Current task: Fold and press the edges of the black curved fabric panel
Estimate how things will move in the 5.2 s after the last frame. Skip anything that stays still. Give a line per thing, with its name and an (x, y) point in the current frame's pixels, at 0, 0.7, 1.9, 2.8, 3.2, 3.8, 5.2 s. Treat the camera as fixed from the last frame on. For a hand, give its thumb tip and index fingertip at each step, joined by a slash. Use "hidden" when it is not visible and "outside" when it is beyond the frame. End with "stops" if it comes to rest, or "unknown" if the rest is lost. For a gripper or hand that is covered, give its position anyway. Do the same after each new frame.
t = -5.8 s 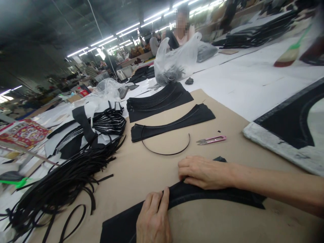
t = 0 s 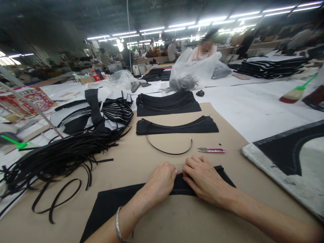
black curved fabric panel: (171, 187) (171, 187) (177, 186) (178, 185) (178, 186) (181, 185) (193, 186)
left hand: (176, 171)/(176, 180) (165, 182)/(172, 179) (168, 182)/(175, 182) (165, 189)/(176, 177) (164, 189)/(177, 178) (167, 187)/(179, 179) (181, 182)/(198, 175)
right hand: (185, 175)/(188, 179) (186, 175)/(188, 177) (190, 176)/(189, 182) (196, 174)/(194, 178) (199, 175)/(197, 180) (202, 174)/(200, 177) (207, 177)/(202, 170)

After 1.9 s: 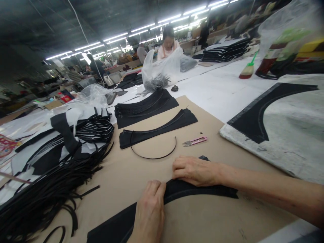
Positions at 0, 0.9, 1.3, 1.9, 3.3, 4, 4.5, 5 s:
black curved fabric panel: (169, 192) (170, 190) (170, 191) (173, 189) (184, 186) (185, 187) (186, 185) (185, 185)
left hand: (159, 191)/(168, 188) (159, 199)/(167, 182) (158, 200)/(168, 182) (160, 197)/(170, 183) (173, 186)/(187, 172) (180, 178)/(184, 173) (183, 198)/(194, 182) (185, 198)/(195, 182)
right hand: (178, 177)/(179, 183) (184, 172)/(183, 177) (187, 172)/(187, 177) (189, 170)/(188, 174) (195, 171)/(189, 166) (204, 174)/(195, 176) (219, 160)/(212, 162) (216, 161)/(208, 164)

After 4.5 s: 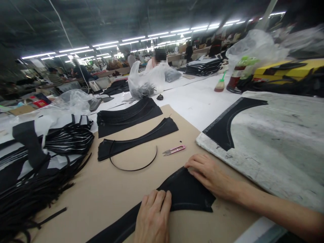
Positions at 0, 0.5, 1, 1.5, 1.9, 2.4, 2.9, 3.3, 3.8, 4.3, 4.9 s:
black curved fabric panel: (161, 197) (160, 197) (161, 197) (171, 195) (172, 195) (172, 196) (173, 195) (173, 195) (171, 195) (163, 198) (150, 207)
left hand: (158, 212)/(170, 193) (160, 212)/(171, 193) (164, 183)/(167, 181) (166, 182)/(173, 179) (167, 184)/(175, 179) (167, 183)/(176, 179) (170, 184)/(179, 179) (170, 185)/(180, 176) (170, 185)/(180, 175) (172, 186)/(181, 176) (153, 199)/(160, 191)
right hand: (192, 169)/(186, 171) (189, 171)/(182, 174) (185, 184)/(175, 186) (182, 178)/(178, 173) (183, 176)/(181, 174) (184, 173)/(180, 176) (188, 173)/(184, 178) (191, 174)/(185, 177) (198, 168)/(189, 171) (200, 169)/(188, 171) (178, 186)/(166, 183)

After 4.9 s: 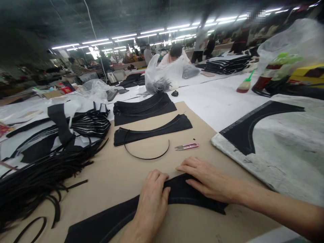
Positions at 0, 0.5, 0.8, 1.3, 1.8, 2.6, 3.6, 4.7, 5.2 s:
black curved fabric panel: (162, 194) (163, 194) (163, 193) (163, 194) (163, 193) (163, 194) (158, 196) (136, 209) (127, 213)
left hand: (164, 187)/(171, 181) (167, 182)/(175, 182) (168, 182)/(176, 185) (167, 193)/(176, 182) (166, 192)/(175, 180) (166, 195)/(178, 178) (155, 201)/(163, 188) (121, 230)/(126, 209) (114, 235)/(123, 215)
right hand: (190, 180)/(178, 174) (182, 180)/(179, 180) (183, 178)/(180, 182) (186, 180)/(179, 182) (188, 179)/(179, 182) (191, 179)/(184, 181) (193, 177)/(182, 181) (159, 199)/(143, 202) (142, 197)/(133, 204)

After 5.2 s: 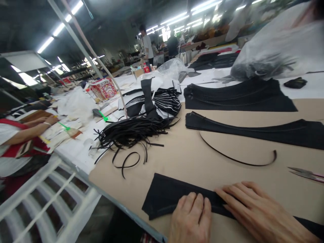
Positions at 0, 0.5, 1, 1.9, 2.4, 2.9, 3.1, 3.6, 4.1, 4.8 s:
black curved fabric panel: (215, 202) (210, 199) (210, 199) (224, 204) (243, 213) (286, 233) (290, 236) outside outside outside
left hand: (206, 212)/(209, 199) (202, 206)/(206, 199) (201, 205)/(205, 199) (202, 213)/(208, 204) unknown
right hand: (237, 200)/(219, 196) (227, 195)/(207, 189) (224, 195)/(204, 189) (224, 198)/(227, 200) (310, 203)/(294, 193) outside outside outside outside outside

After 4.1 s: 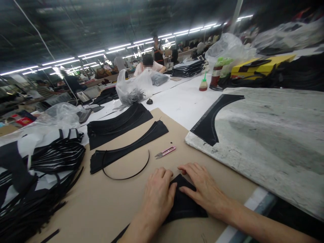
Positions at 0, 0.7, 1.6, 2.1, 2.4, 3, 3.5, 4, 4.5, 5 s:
black curved fabric panel: (164, 208) (164, 208) (158, 221) outside outside outside outside outside outside outside
left hand: (171, 181)/(174, 181) (171, 183)/(176, 183) (164, 183)/(167, 188) outside/(181, 230) outside/(180, 236) outside/(180, 240) outside/(179, 242) outside outside outside
right hand: (184, 187)/(179, 172) (184, 187)/(178, 172) (177, 197)/(183, 195) (190, 223)/(202, 222) (190, 223)/(181, 217) (180, 214)/(185, 222) (173, 225)/(171, 229) (164, 221)/(168, 232) (150, 237)/outside (139, 234)/outside

